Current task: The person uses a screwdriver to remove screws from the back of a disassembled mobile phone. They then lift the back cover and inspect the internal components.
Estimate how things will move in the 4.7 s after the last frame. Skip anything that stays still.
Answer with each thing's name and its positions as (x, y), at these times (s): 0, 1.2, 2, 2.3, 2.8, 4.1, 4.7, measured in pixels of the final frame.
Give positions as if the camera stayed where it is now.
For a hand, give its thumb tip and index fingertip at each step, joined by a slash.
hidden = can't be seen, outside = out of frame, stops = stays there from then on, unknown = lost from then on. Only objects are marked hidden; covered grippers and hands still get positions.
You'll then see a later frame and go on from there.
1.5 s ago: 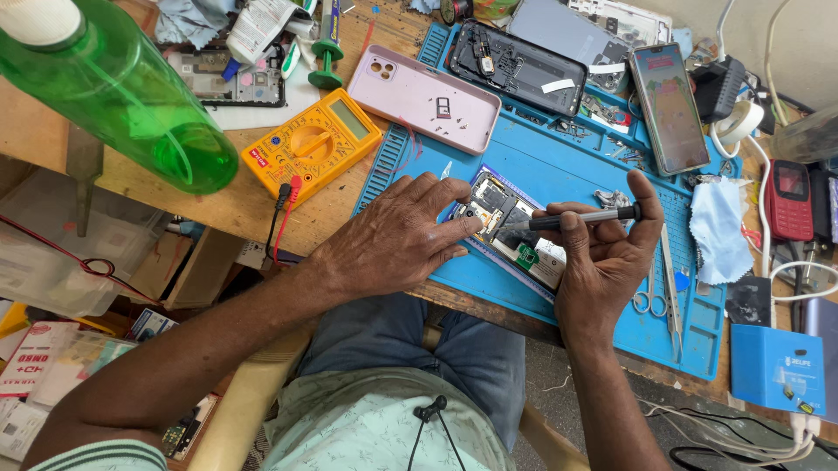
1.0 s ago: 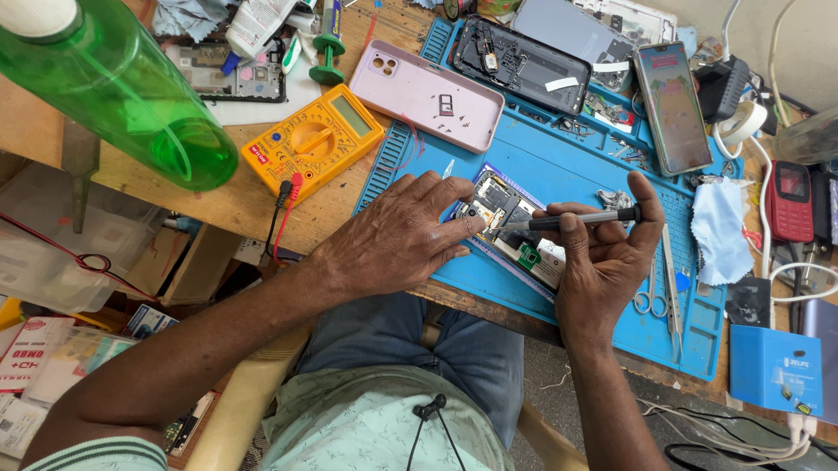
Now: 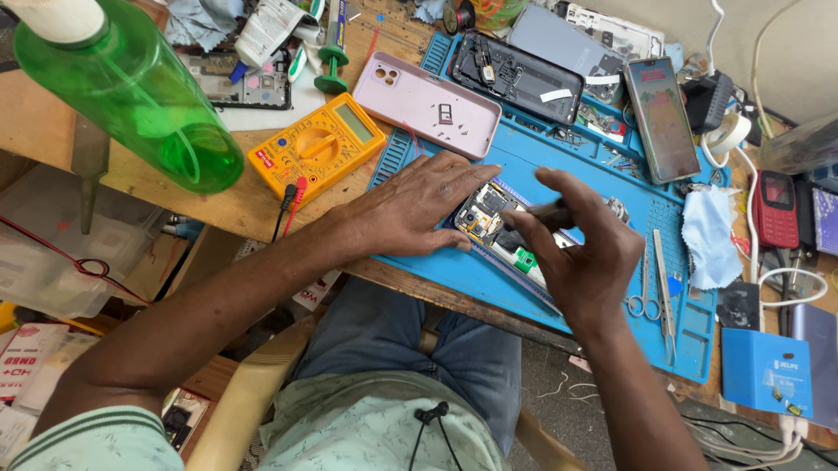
black and silver precision screwdriver: (547, 216) (547, 213) (480, 75) (487, 73) (567, 192) (541, 190) (514, 177)
opened purple phone with exposed internals: (516, 242) (522, 244) (507, 232) stops
left hand: (465, 249)/(495, 166) (468, 244)/(494, 166) (455, 263)/(455, 212) (453, 264)/(452, 210) (443, 241)/(449, 199) (442, 248)/(446, 205) (477, 292)/(488, 245)
right hand: (510, 209)/(543, 160) (531, 227)/(554, 166) (466, 91)/(504, 17) (470, 84)/(513, 4) (544, 195)/(617, 149) (521, 199)/(579, 151) (486, 186)/(523, 131)

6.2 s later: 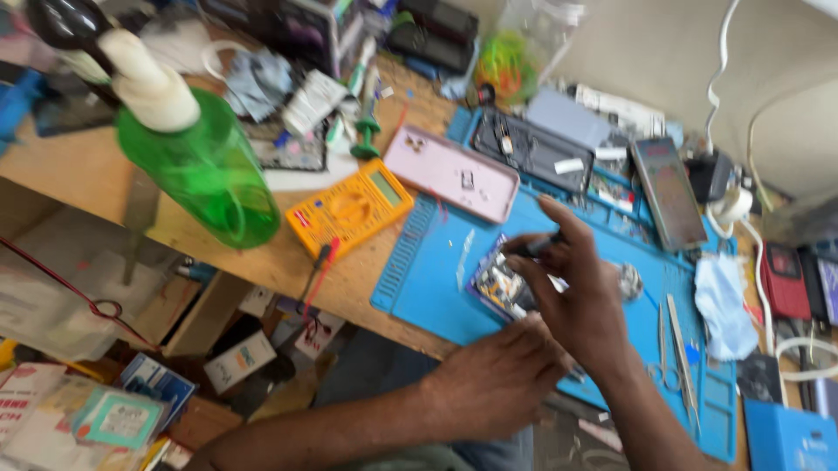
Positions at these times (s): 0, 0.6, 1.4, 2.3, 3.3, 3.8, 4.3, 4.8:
black and silver precision screwdriver: (534, 246) (521, 162) (529, 153) (524, 165) (565, 264) (563, 265) (559, 269) (573, 275)
left hand: (539, 417)/(568, 354) (546, 417)/(571, 347) (545, 411)/(569, 342) (551, 420)/(572, 345) (560, 454)/(557, 406) (557, 453)/(558, 404) (470, 315)/(486, 290) (468, 322)/(485, 288)
right hand: (513, 264)/(544, 200) (507, 167)/(543, 114) (514, 156)/(562, 100) (510, 170)/(551, 119) (554, 267)/(593, 225) (550, 270)/(592, 227) (547, 274)/(589, 232) (561, 275)/(610, 240)

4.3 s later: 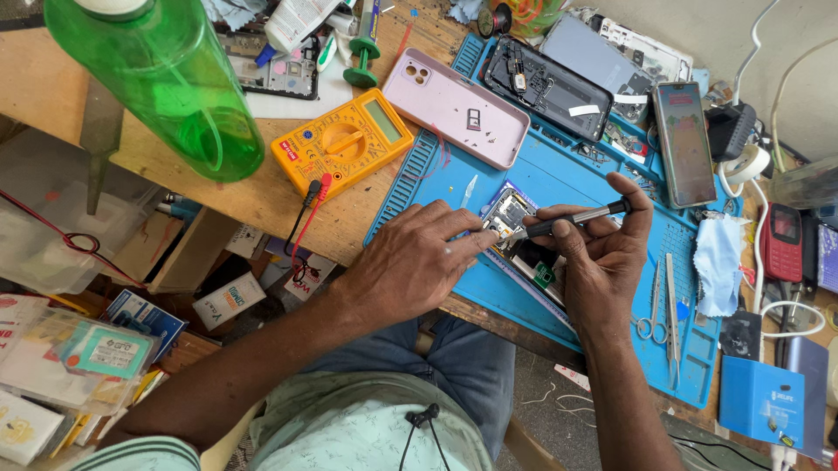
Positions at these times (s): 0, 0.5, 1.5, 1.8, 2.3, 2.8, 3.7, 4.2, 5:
black and silver precision screwdriver: (571, 218) (585, 225) (578, 232) (574, 231) (545, 224) (550, 231) (623, 184) (514, 69) (608, 130)
left hand: (473, 262)/(492, 236) (470, 270)/(491, 234) (469, 267)/(487, 239) (470, 269)/(481, 232) (522, 375)/(557, 327) (547, 387)/(570, 320) (537, 384)/(588, 313) (547, 382)/(583, 308) (527, 331)/(551, 273)
right hand: (557, 222)/(608, 180) (572, 224)/(630, 189) (562, 232)/(622, 201) (559, 234)/(614, 201) (514, 233)/(554, 185) (523, 241)/(563, 188) (587, 189)/(673, 127) (505, 74)/outside (590, 132)/(670, 75)

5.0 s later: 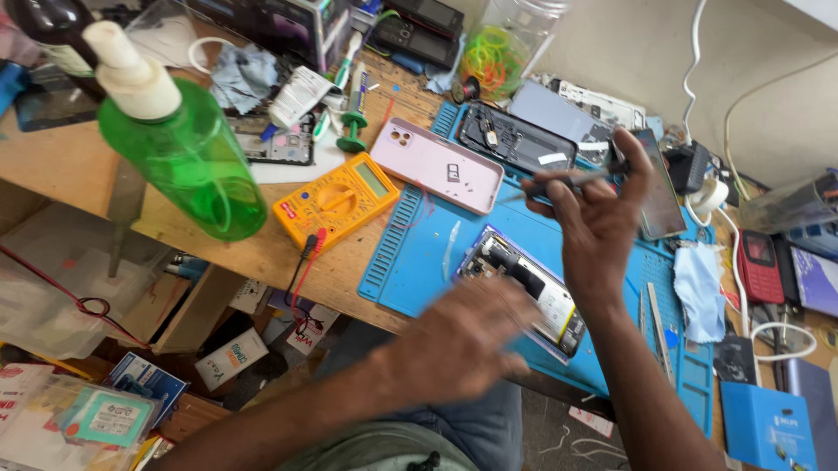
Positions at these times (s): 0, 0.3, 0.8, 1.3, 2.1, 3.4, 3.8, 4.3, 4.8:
black and silver precision screwdriver: (571, 182) (586, 244) (591, 245) (593, 249) (592, 253) (578, 248) (555, 236) (561, 241) (567, 229)
left hand: (520, 370)/(536, 312) (472, 283)/(478, 243) (480, 287)/(487, 242) (474, 274)/(485, 236) (503, 284)/(521, 251) (493, 304)/(504, 263) (507, 335)/(508, 280) (508, 337)/(509, 278) (509, 337)/(514, 277)
right hand: (556, 185)/(615, 134) (570, 246)/(631, 204) (576, 246)/(638, 211) (580, 249)/(641, 215) (574, 252)/(636, 218) (561, 252)/(607, 214) (539, 249)/(553, 199) (541, 249)/(558, 204) (543, 234)/(581, 187)

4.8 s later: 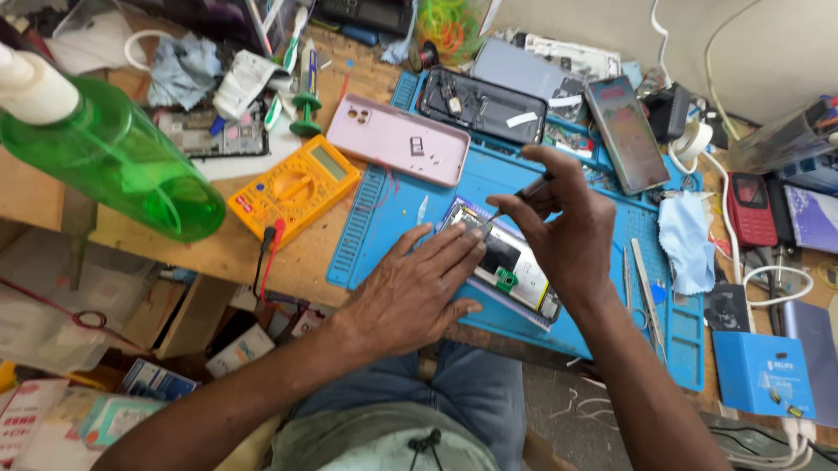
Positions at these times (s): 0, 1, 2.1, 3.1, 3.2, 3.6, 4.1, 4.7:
black and silver precision screwdriver: (524, 195) (481, 138) (522, 229) (514, 230) (514, 230) (490, 210) (486, 205) (488, 201)
opened purple phone with exposed internals: (500, 259) (487, 267) stops
left hand: (479, 313)/(479, 251) (461, 296)/(458, 248) (418, 257)/(422, 223) (423, 264)/(428, 223) (426, 271)/(433, 229) (431, 273)/(441, 241) (438, 278)/(448, 246) (439, 282)/(447, 250)
right hand: (502, 204)/(533, 149) (471, 141)/(496, 91) (505, 234)/(550, 189) (497, 237)/(535, 197) (495, 235)/(533, 195) (467, 216)/(493, 170) (462, 210)/(485, 159) (465, 208)/(489, 154)

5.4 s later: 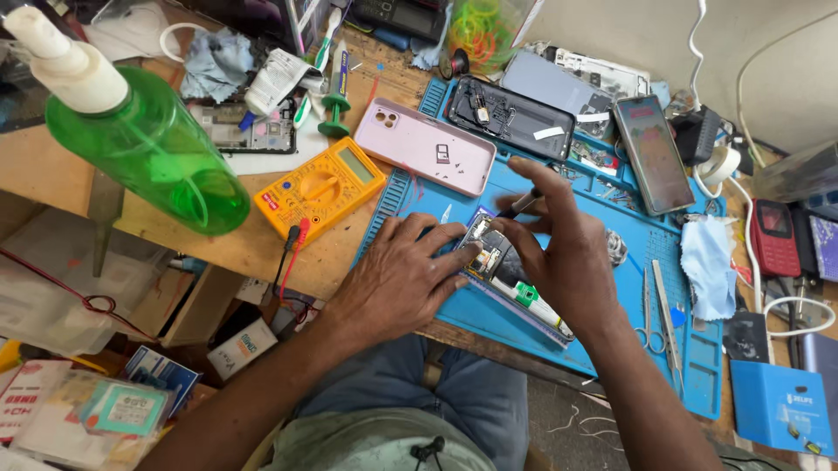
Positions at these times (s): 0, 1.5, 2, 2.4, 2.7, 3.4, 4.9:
black and silver precision screwdriver: (519, 205) (481, 132) (520, 150) (555, 202) (554, 203) (598, 200) (556, 196)
left hand: (465, 282)/(476, 247) (426, 239)/(428, 219) (432, 242)/(435, 215) (446, 265)/(456, 210) (447, 265)/(459, 209) (478, 218)/(466, 211) (453, 238)/(467, 221)
right hand: (491, 224)/(515, 162) (465, 143)/(501, 78) (499, 158)/(556, 99) (537, 203)/(589, 165) (536, 204)/(588, 166) (582, 196)/(647, 168) (538, 198)/(595, 157)

